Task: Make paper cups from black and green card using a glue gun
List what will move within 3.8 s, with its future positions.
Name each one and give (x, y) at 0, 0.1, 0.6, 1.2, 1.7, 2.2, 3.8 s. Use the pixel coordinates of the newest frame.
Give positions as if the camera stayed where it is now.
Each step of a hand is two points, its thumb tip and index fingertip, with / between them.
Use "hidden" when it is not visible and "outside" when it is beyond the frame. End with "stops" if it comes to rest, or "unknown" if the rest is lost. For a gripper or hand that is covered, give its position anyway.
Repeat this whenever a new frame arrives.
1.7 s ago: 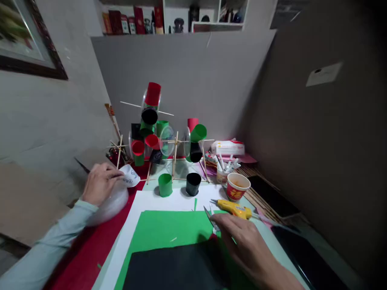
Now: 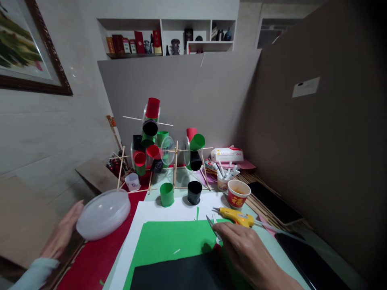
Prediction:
black card strip: (177, 274) (177, 274) (177, 274) (189, 289) outside (150, 257) (145, 272)
red-handled scissors: (216, 236) (216, 237) (219, 243) (225, 251) (239, 262) (236, 282) (236, 282)
right hand: (226, 233)/(212, 234) (226, 233)/(211, 234) (226, 233)/(216, 236) (233, 261)/(230, 253) (248, 265)/(235, 253) (205, 231)/(204, 224) (199, 214)/(201, 204)

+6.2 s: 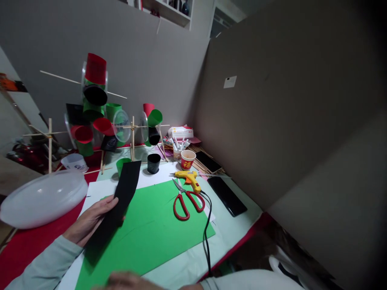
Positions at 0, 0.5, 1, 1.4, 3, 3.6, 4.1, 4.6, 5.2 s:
black card strip: (117, 209) (115, 207) (112, 204) (96, 215) (115, 198) (102, 201) (83, 190) (123, 205) (140, 209)
green card strip: hidden hidden hidden hidden hidden (133, 248) (159, 181) (159, 197) (158, 214)
green card strip: hidden hidden hidden hidden hidden hidden hidden (109, 250) (122, 214)
red-handled scissors: (186, 198) (189, 193) (185, 186) (186, 191) stops

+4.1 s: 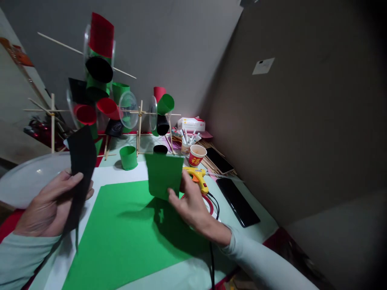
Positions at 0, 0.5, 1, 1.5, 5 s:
black card strip: (80, 177) (122, 200) (140, 208) (145, 213) (153, 215)
green card strip: (164, 177) (163, 196) (160, 216) hidden (151, 207)
green card strip: hidden (102, 249) (120, 211) (129, 189) hidden
left hand: (92, 179)/(85, 171) (123, 187)/(112, 164) (136, 204)/(124, 204) (140, 201)/(122, 212) (125, 221)/(144, 203)
right hand: (169, 190)/(167, 174) (167, 192)/(173, 181) (158, 192)/(160, 191) (149, 205)/(158, 195) (172, 205)/(168, 198)

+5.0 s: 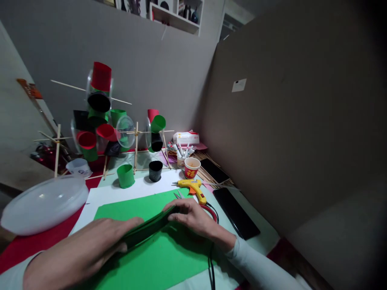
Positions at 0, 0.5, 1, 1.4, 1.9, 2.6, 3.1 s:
black card strip: (145, 232) (131, 233) (141, 221) (139, 231) (139, 237) (136, 233) (136, 233)
green card strip: (145, 225) (131, 222) (136, 218) (138, 215) hidden hidden hidden
green paper cup: (126, 176) (126, 176) (126, 176) (126, 176) (124, 176) (124, 221) (126, 222)
right hand: (165, 221)/(162, 213) (163, 223)/(162, 203) (165, 215)/(165, 195) (166, 215)/(164, 212) (123, 181)/(118, 177) (136, 211)/(141, 211) (133, 225)/(138, 223)

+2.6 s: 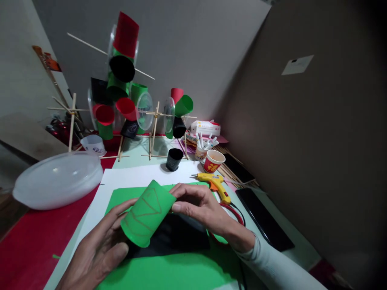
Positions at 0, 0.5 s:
left hand: (126, 235)/(134, 203) (129, 233)/(123, 206)
right hand: (169, 208)/(170, 206) (164, 225)/(166, 221)

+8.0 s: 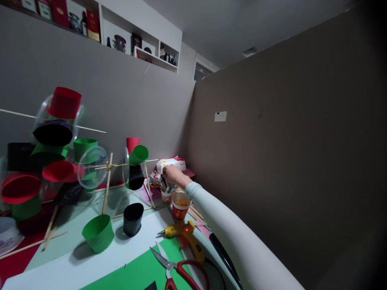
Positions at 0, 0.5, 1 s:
white pen: hidden (170, 166) outside

